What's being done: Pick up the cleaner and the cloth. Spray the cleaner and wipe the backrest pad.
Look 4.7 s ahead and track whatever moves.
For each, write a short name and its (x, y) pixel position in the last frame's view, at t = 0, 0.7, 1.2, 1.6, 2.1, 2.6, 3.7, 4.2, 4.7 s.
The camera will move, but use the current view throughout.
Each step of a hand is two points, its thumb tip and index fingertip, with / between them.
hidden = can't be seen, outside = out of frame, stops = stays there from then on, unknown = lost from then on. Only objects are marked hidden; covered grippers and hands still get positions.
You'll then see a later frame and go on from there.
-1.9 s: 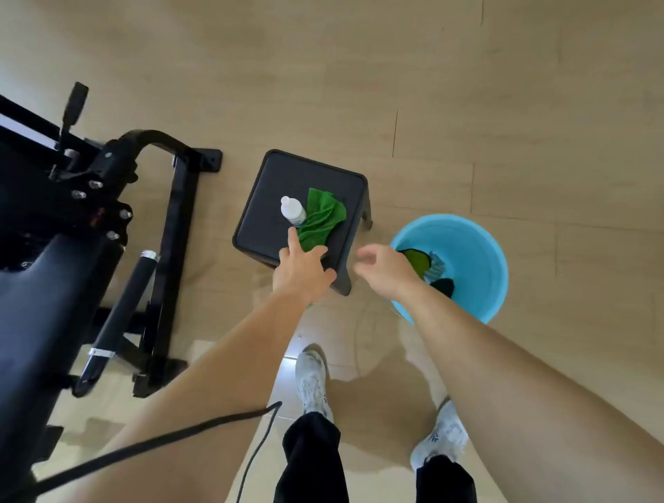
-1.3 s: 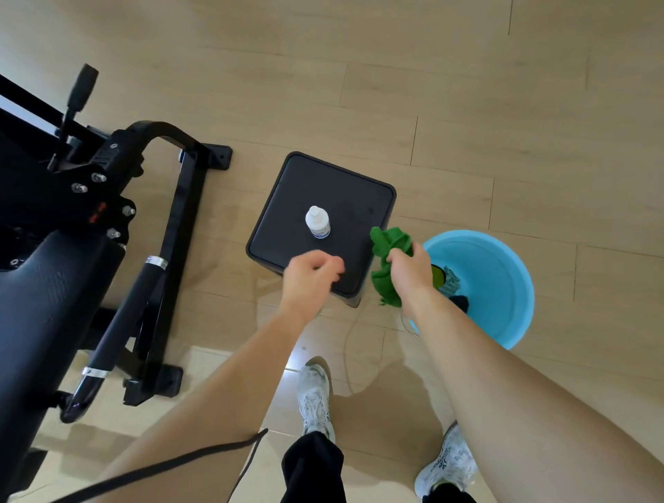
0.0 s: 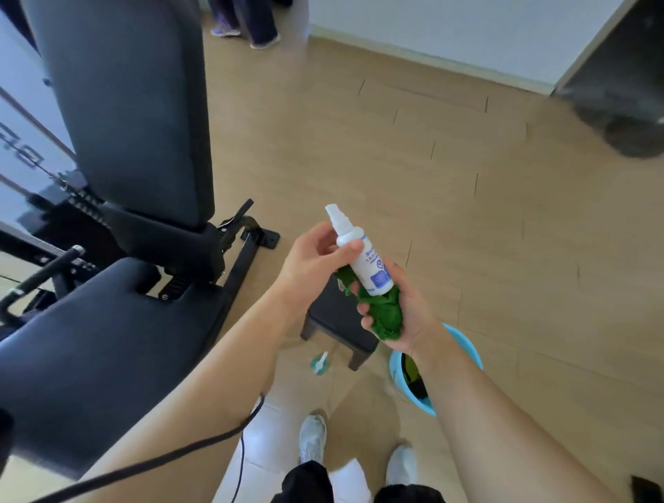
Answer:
small white spray bottle: (362, 254) (281, 201) (158, 163) (103, 124) (117, 114) (96, 120) (70, 111) (61, 104) (33, 116)
green cloth: (380, 305) (318, 255) (207, 206) (171, 145) (167, 20) (134, 87) (122, 96) outside (57, 44)
left hand: (360, 244)/(357, 241) (279, 176)/(279, 172) (85, 88)/(165, 133) (58, 59)/(104, 112) (96, 65)/(115, 107) (64, 63)/(100, 119) (37, 54)/(67, 100) (25, 46)/(52, 86) outside/(30, 102)
right hand: (377, 261)/(350, 274) (296, 200)/(272, 238) (170, 158)/(156, 192) (163, 117)/(167, 120) (150, 8)/outside (130, 90)/(135, 96) (117, 91)/(134, 102) outside (58, 38)/(86, 54)

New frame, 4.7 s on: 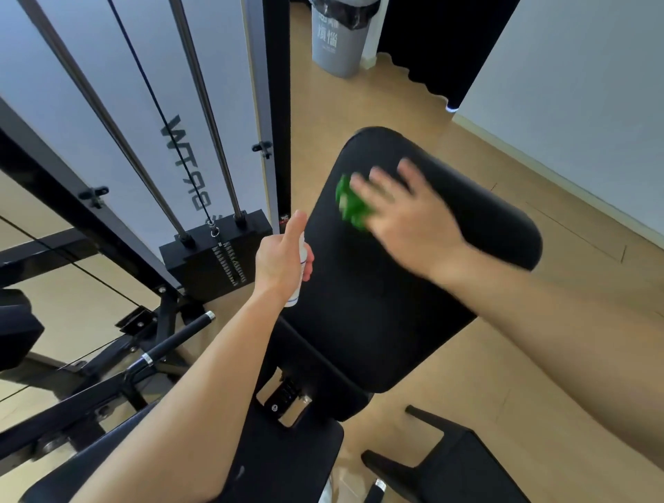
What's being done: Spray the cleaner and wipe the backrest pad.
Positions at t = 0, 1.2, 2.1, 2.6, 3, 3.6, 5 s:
small white spray bottle: (300, 268) (294, 331) (268, 332) (295, 345) (360, 362) (333, 363) (337, 427)
green cloth: (355, 201) (356, 193) (292, 327) (323, 343) (430, 217) (361, 364) (365, 400)
left hand: (300, 212)/(312, 264) (288, 292)/(301, 326) (252, 297)/(274, 328) (280, 311)/(303, 343) (347, 330)/(365, 367) (316, 332)/(342, 365) (318, 396)/(345, 425)
right hand: (377, 215)/(376, 216) (375, 211)/(365, 196) (304, 342)/(300, 334) (342, 358)/(336, 356) (449, 233)/(444, 201) (387, 381)/(387, 375) (380, 413)/(372, 403)

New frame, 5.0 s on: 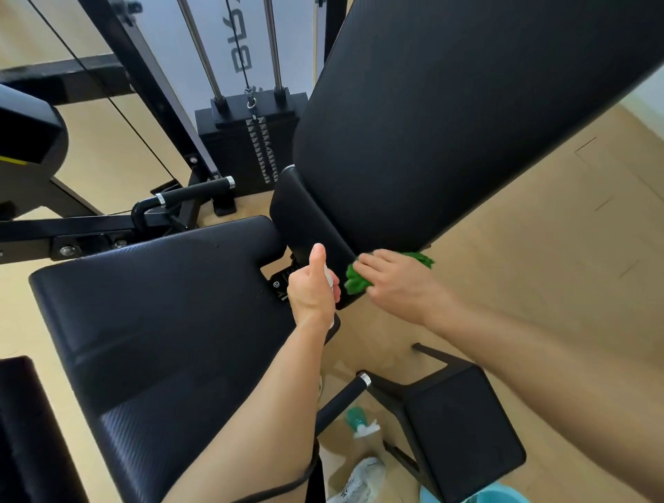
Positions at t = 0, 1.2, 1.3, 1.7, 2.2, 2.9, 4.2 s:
small white spray bottle: (330, 285) (593, 1) outside outside outside outside outside
green cloth: (368, 275) outside outside outside outside outside outside
left hand: (316, 248)/(338, 286) outside outside outside outside outside outside
right hand: (382, 290)/(376, 282) outside outside outside outside outside outside

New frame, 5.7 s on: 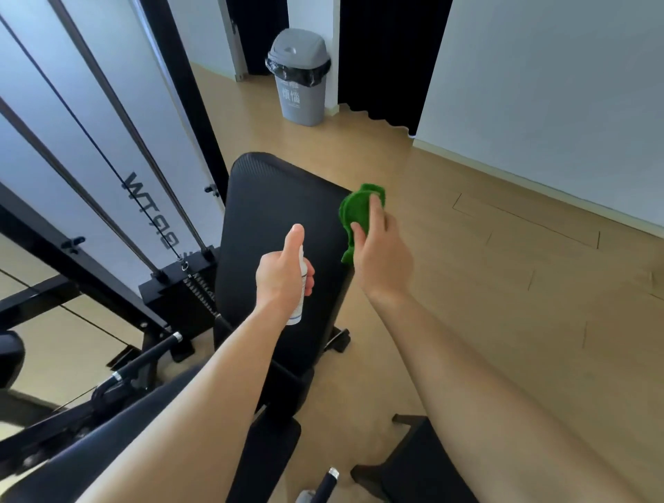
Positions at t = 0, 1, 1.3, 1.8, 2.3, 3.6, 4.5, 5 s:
small white spray bottle: (300, 285) hidden hidden hidden hidden hidden (212, 280) (200, 187)
green cloth: (360, 215) (394, 268) (362, 218) (363, 227) (342, 292) (325, 336) (293, 181) (265, 119)
left hand: (296, 228)/(310, 275) (322, 333)/(323, 365) (296, 301)/(311, 336) (275, 300)/(289, 333) (278, 319)/(291, 352) (276, 333)/(290, 364) (208, 220)/(227, 267) (215, 144)/(212, 185)
right hand: (358, 224)/(374, 198) (408, 261)/(411, 244) (353, 225)/(382, 203) (346, 232)/(383, 217) (325, 297)/(359, 279) (303, 345)/(340, 330) (294, 182)/(293, 166) (256, 112)/(266, 104)

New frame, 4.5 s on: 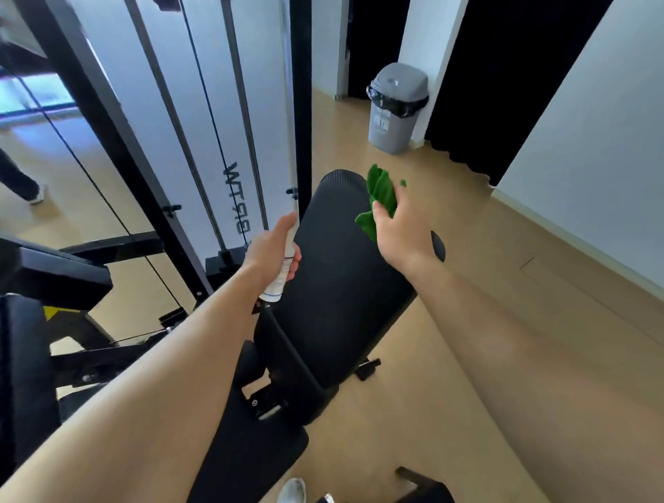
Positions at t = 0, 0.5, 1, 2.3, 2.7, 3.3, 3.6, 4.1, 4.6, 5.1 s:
small white spray bottle: (282, 267) (291, 185) (267, 206) (210, 249) (209, 254) (218, 258) (241, 238) (237, 246) (240, 260) (259, 323)
green cloth: (378, 199) (365, 139) (347, 136) (277, 266) (286, 244) (274, 265) (308, 202) (311, 217) (263, 287) (322, 345)
left hand: (295, 214)/(297, 259) (315, 152)/(301, 186) (287, 178)/(278, 204) (221, 214)/(222, 245) (215, 222)/(217, 256) (224, 224)/(225, 261) (248, 204)/(251, 238) (242, 210)/(247, 245) (243, 228)/(247, 262) (265, 277)/(270, 314)
right hand: (379, 201)/(381, 186) (359, 132)/(369, 127) (345, 133)/(349, 124) (264, 280)/(276, 280) (271, 257)/(283, 258) (269, 259)/(277, 260) (296, 193)/(312, 197) (283, 227)/(295, 235) (267, 300)/(267, 292) (344, 371)/(344, 372)

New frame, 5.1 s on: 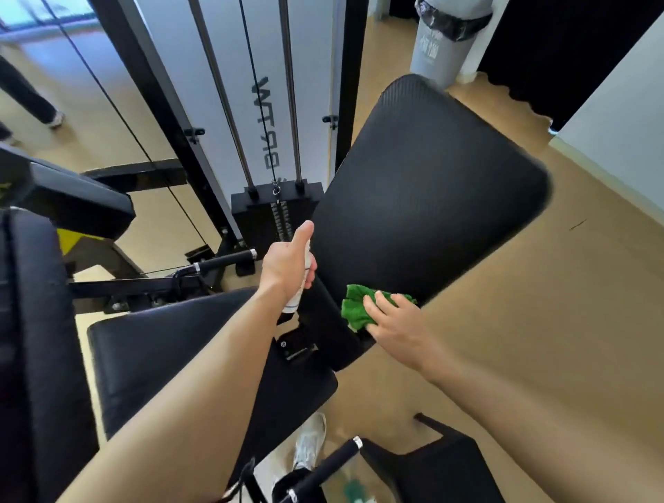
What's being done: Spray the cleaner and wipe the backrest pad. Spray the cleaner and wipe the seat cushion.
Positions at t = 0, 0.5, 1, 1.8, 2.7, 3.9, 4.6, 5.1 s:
small white spray bottle: (301, 277) (326, 417) (309, 374) (314, 383) (280, 345) (275, 357) (294, 366) (281, 357)
green cloth: (366, 305) (406, 381) (358, 396) (367, 398) (329, 339) (310, 345) (324, 342) (290, 317)
left hand: (309, 222)/(314, 267) (324, 362)/(334, 404) (307, 337)/(315, 367) (313, 347)/(321, 378) (262, 306)/(282, 327) (254, 328)/(278, 346) (271, 341)/(298, 356) (258, 334)/(284, 348)
right hand: (391, 336)/(391, 336) (412, 376)/(402, 357) (375, 382)/(363, 377) (383, 387)/(377, 373) (329, 365)/(334, 347) (322, 362)/(315, 349) (334, 355)/(327, 345) (300, 338)/(296, 327)

